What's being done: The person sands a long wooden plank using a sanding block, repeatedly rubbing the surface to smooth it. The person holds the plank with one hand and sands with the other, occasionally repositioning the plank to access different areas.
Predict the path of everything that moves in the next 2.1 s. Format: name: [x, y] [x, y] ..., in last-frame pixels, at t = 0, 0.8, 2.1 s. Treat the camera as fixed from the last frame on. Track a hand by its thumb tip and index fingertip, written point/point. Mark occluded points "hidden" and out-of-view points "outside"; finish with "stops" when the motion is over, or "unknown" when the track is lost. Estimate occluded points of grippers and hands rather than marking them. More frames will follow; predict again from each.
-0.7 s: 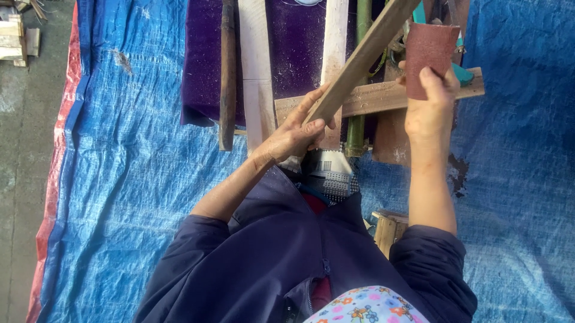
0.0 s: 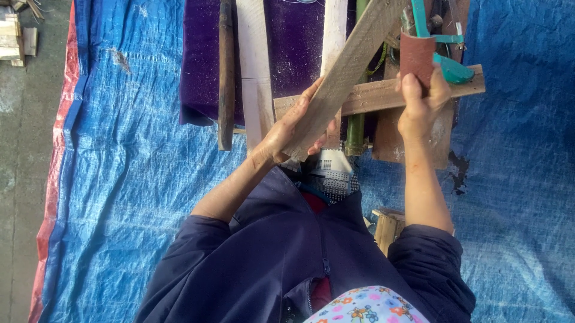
reddish-brown sandpaper: [417, 59] [363, 65] [384, 37]
left hand: [307, 99]/[328, 76] [317, 112]/[328, 85] [309, 116]/[320, 90]
right hand: [407, 75]/[408, 71] [369, 72]/[366, 58] [387, 46]/[386, 27]

